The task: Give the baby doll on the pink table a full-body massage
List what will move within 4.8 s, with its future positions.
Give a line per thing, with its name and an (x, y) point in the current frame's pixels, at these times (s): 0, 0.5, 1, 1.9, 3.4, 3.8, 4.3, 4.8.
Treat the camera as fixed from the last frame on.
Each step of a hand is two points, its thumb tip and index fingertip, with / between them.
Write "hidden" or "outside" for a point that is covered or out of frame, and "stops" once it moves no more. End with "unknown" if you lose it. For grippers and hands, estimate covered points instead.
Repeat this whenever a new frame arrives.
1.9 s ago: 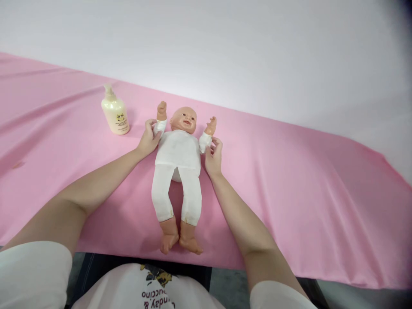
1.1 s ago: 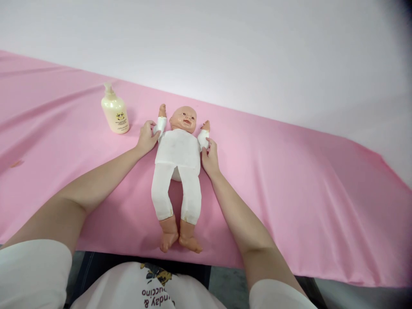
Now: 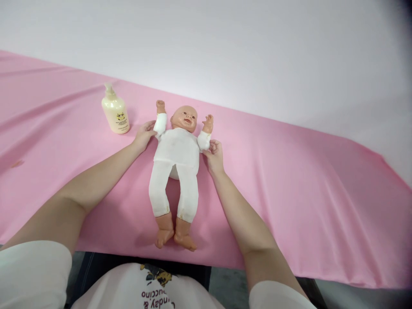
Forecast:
left hand: (156, 134)/(157, 121) (157, 140)/(157, 135) (161, 132)/(156, 123) (161, 133)/(163, 127) (161, 138)/(156, 136) (161, 138)/(158, 133) (162, 133)/(159, 123) (164, 136)/(162, 125)
right hand: (203, 151)/(209, 143) (204, 153)/(208, 154) unknown

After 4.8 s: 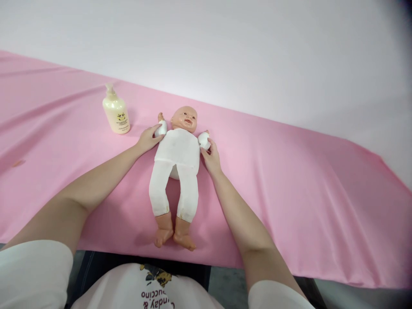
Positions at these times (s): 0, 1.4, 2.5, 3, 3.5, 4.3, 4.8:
left hand: (164, 137)/(163, 126) (161, 133)/(155, 124) (161, 136)/(160, 124) (159, 140)/(158, 136) (162, 134)/(159, 126) (164, 137)/(162, 127) (164, 136)/(164, 127)
right hand: (200, 147)/(206, 139) (206, 145)/(211, 143) (202, 148)/(205, 141) (204, 151)/(207, 152) (206, 146)/(212, 140) (210, 143)/(210, 141) (202, 145)/(208, 135)

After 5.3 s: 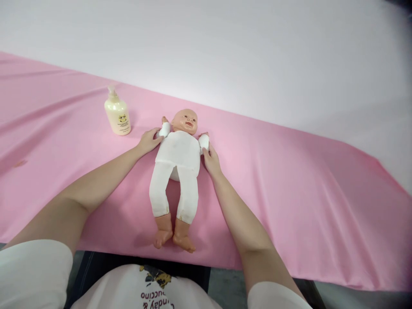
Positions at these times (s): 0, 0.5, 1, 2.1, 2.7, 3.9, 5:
right hand: (202, 147)/(203, 137) (202, 152)/(205, 147) (202, 149)/(206, 146) (202, 147)/(200, 142) (203, 148)/(208, 137) (204, 146)/(206, 142) (203, 153)/(209, 148)

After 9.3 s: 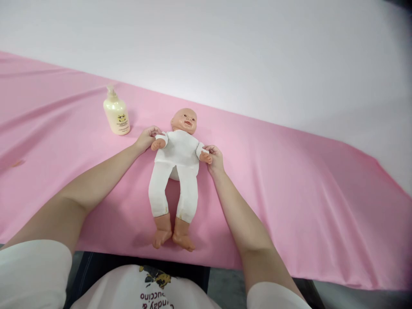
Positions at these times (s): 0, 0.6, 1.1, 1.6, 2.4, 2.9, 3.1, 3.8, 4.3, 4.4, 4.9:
left hand: (160, 141)/(159, 134) (163, 134)/(162, 126) (160, 135)/(162, 128) (162, 138)/(161, 126) (163, 138)/(162, 133) unknown
right hand: (203, 151)/(207, 150) (205, 146)/(208, 137) unknown

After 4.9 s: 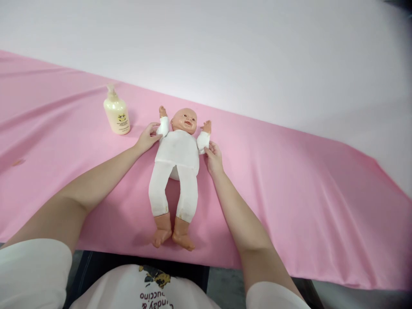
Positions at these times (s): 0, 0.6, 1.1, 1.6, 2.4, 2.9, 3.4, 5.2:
right hand: (204, 147)/(207, 142) (203, 145)/(201, 148) (203, 149)/(206, 143) (204, 148)/(209, 144) (201, 147)/(200, 144) unknown

